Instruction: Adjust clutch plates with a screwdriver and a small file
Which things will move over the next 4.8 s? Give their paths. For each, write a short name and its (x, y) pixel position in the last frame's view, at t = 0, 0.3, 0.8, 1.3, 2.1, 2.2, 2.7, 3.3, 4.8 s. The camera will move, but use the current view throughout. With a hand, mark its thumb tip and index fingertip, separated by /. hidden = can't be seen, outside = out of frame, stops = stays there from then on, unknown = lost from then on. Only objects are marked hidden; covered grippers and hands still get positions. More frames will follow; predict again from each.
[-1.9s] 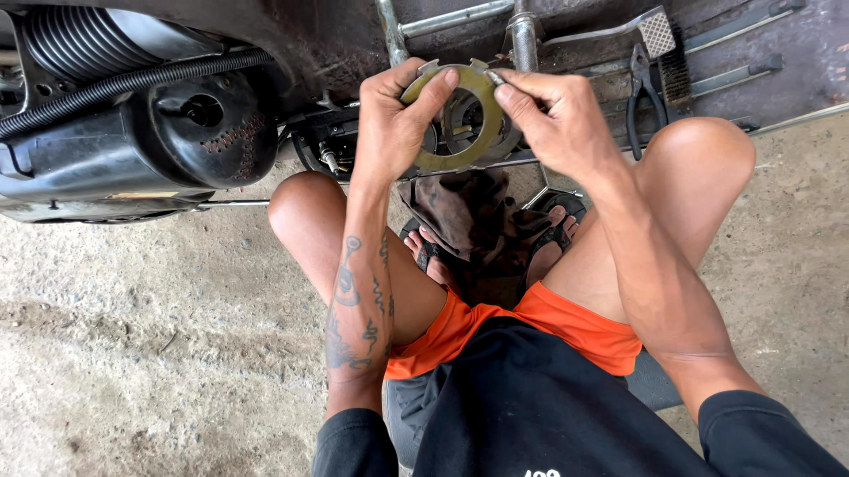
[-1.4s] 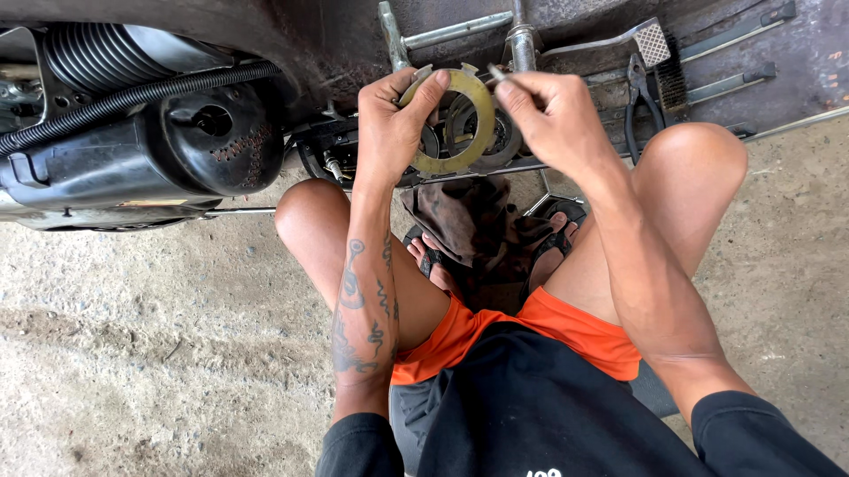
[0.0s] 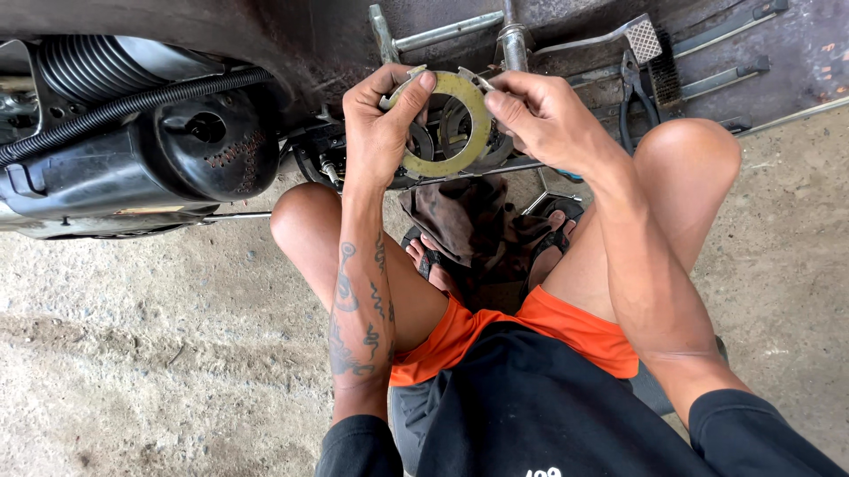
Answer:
tabbed clutch plate ring: (438, 125) (438, 133) (444, 124) (430, 120) (446, 146) (455, 128) (442, 127) (450, 142) (462, 137)
small blue-handled file: (523, 121) (537, 117) (526, 110) (513, 113) (526, 122) (537, 116) (534, 104) (540, 118) (536, 116)
left hand: (431, 75)/(428, 101) (438, 86)/(442, 98) (440, 78)/(446, 94) (427, 73)/(435, 79) (446, 93)/(453, 104) (439, 85)/(447, 87) (442, 87)/(429, 117) (459, 103)/(446, 128) (468, 105)/(455, 134)
right hand: (487, 97)/(482, 117) (496, 115)/(478, 103) (492, 98)/(472, 96) (477, 93)/(461, 89) (483, 113)/(487, 127) (493, 100)/(494, 112) (497, 93)/(493, 115) (499, 113)/(484, 125) (487, 100)/(486, 111)

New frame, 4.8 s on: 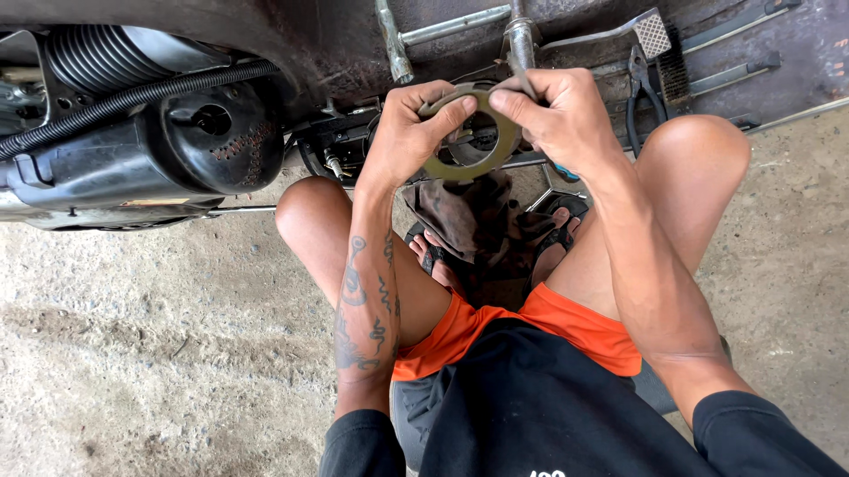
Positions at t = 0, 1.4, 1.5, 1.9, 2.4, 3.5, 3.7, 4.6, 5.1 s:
tabbed clutch plate ring: (467, 133) (456, 128) (455, 126) (457, 136) (460, 112) (456, 146) (456, 148) (450, 121) (463, 149)
small blue-handled file: (541, 111) (530, 112) (527, 110) (534, 110) (547, 114) (543, 114) (546, 117) (524, 107) (535, 115)
left hand: (474, 100)/(459, 129) (459, 79)/(458, 101) (457, 76)/(457, 98) (462, 83)/(458, 110) (451, 75)/(445, 112) (466, 107)/(459, 129) (468, 109)/(464, 131) (452, 79)/(456, 102) (475, 105)/(464, 133)
right hand: (493, 95)/(491, 106) (494, 93)/(481, 84) (491, 91)/(483, 74) (487, 95)/(485, 108) (505, 84)/(517, 111) (505, 108)/(541, 141) (505, 114)/(500, 134) (490, 86)/(483, 69) (490, 107)/(487, 114)

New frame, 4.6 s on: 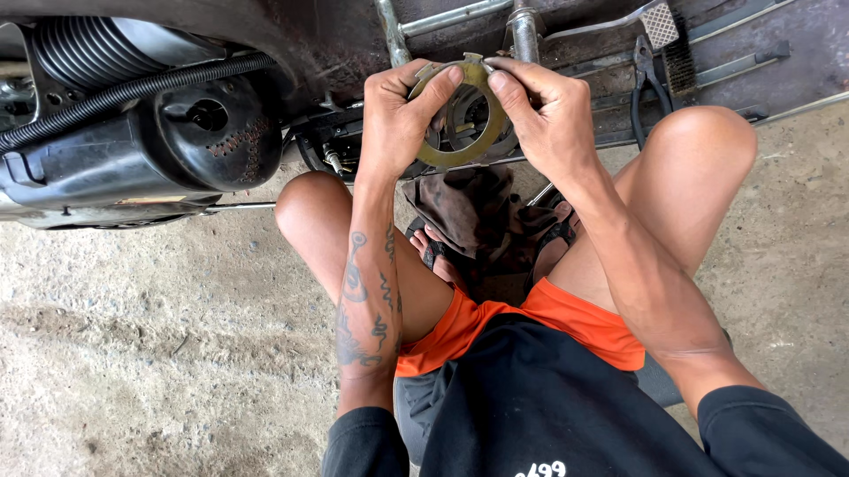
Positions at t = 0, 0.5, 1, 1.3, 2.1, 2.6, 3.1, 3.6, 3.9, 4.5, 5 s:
tabbed clutch plate ring: (455, 114) (467, 142) (473, 107) (462, 119) (466, 136) (469, 127) (480, 114) (462, 135) (462, 139) (466, 143) (457, 125)
small blue-handled file: (531, 99) (542, 107) (564, 97) (560, 102) (548, 110) (559, 92) (564, 91) (552, 110) (548, 115) (548, 115) (539, 111)
left hand: (457, 70)/(460, 94) (481, 97)/(469, 126) (466, 71)/(468, 94) (464, 77)/(462, 100) (478, 93)/(464, 120) (475, 83)/(467, 110) (464, 78)/(471, 79) (467, 84)/(470, 103) (473, 92)/(473, 114) (478, 93)/(475, 114) (455, 71)/(458, 93)
right hand: (496, 77)/(488, 60) (495, 99)/(492, 107) (522, 69)/(524, 87) (524, 79)/(497, 67) (510, 103)/(498, 84) (528, 54)/(515, 39) (519, 71)/(523, 87) (508, 111)/(501, 98) (506, 117)/(494, 106) (506, 112)/(490, 102) (516, 61)/(501, 51)

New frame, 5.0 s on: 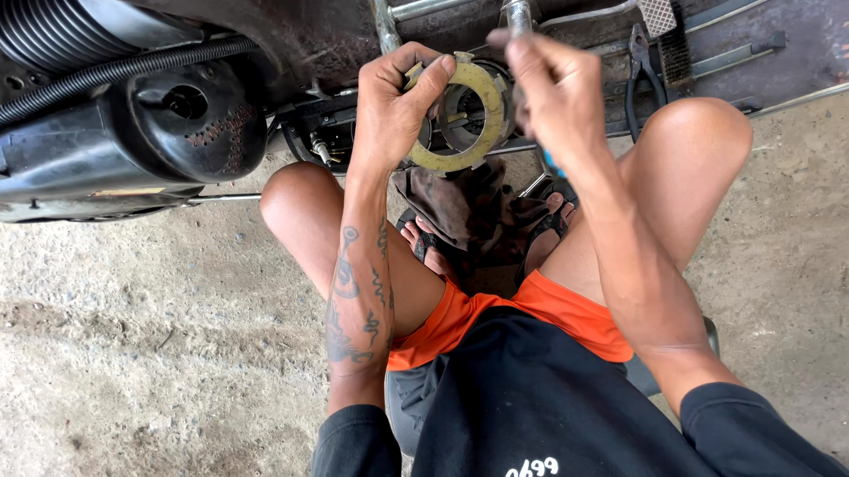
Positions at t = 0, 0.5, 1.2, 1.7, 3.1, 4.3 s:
tabbed clutch plate ring: (451, 115) (454, 127) (506, 44) (478, 95) (458, 88) (461, 144)
small blue-handled file: (536, 101) (536, 103) (556, 82) (563, 81) (535, 90) (546, 114)
left hand: (449, 58)/(452, 82) (415, 40)/(465, 84) (490, 82)/(497, 31) (482, 65)/(484, 70) (453, 46)/(455, 67) (475, 94)/(473, 114)
right hand: (513, 48)/(497, 37) (485, 92)/(481, 98) (506, 54)/(503, 26) (519, 52)/(513, 49) (503, 62)/(496, 37) (505, 115)/(486, 103)

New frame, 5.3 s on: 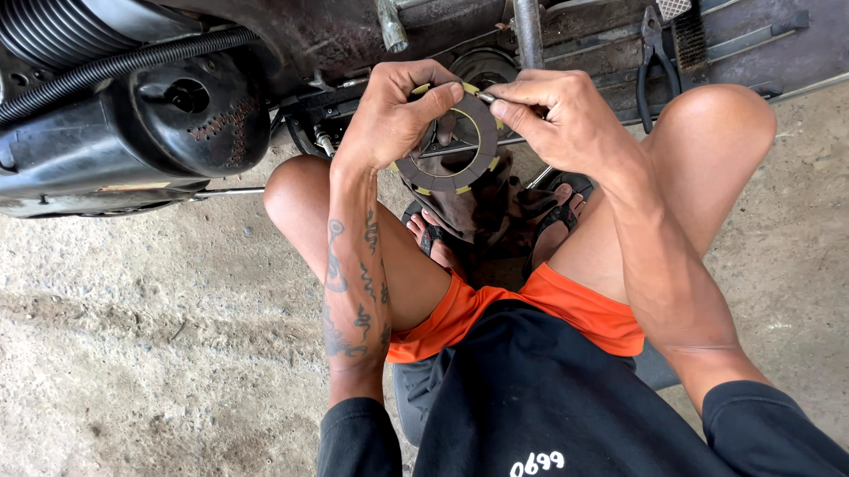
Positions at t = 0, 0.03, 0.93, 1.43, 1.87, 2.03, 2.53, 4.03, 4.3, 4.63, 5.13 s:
tabbed clutch plate ring: (444, 139) (444, 141) (441, 153) (461, 141) (472, 92) (460, 92) (454, 113) (467, 141) (471, 102) (458, 111) (454, 120)
small blue-handled file: (533, 110) (533, 112) (534, 121) (547, 105) (564, 81) (553, 85) (539, 82) (535, 104) (557, 90) (549, 87) (542, 94)
left hand: (463, 85)/(469, 103) (465, 88)/(470, 107) (467, 101)/(467, 118) (482, 91)/(481, 110) (451, 49)/(459, 55) (444, 46)/(455, 58) (457, 60)/(457, 79) (487, 91)/(476, 115) (466, 58)/(464, 65) (461, 61)/(461, 76) (465, 70)/(467, 84)
right hand: (494, 106)/(481, 92) (495, 108)/(481, 98) (496, 123)/(482, 124) (500, 101)/(503, 112) (515, 53)/(525, 73) (509, 58)/(512, 51) (504, 75)/(489, 61) (489, 104)/(506, 107) (503, 68)/(511, 76) (509, 65)/(496, 66) (514, 80)/(508, 73)

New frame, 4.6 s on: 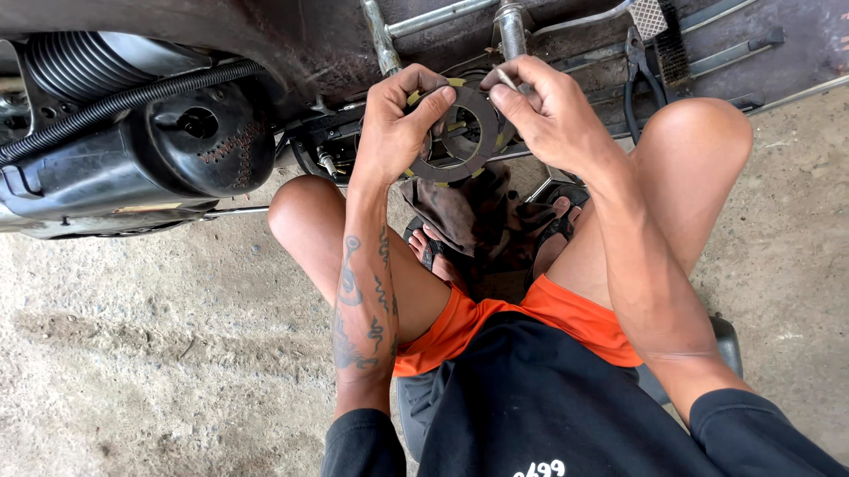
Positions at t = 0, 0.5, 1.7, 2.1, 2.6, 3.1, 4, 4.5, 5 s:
tabbed clutch plate ring: (448, 133) (445, 142) (444, 151) (447, 160) (447, 167) (458, 148) (448, 136) (449, 143) (442, 154)
small blue-handled file: (533, 109) (527, 115) (522, 120) (526, 122) (529, 131) (523, 122) (530, 111) (531, 115) (526, 123)
left hand: (449, 88)/(450, 101) (452, 96)/(456, 108) (454, 102)/(455, 118) (462, 113)/(458, 130) (470, 126)/(466, 141) (466, 102)/(460, 121) (445, 86)/(450, 108) (453, 91)/(455, 117) (452, 103)/(445, 131)
right hand: (495, 90)/(484, 91) (500, 103)/(495, 97) (488, 114)/(482, 108) (492, 124)/(484, 116) (498, 134)/(492, 133) (477, 118)/(484, 116) (489, 106)/(475, 87) (490, 110)/(482, 91) (486, 118)/(475, 108)

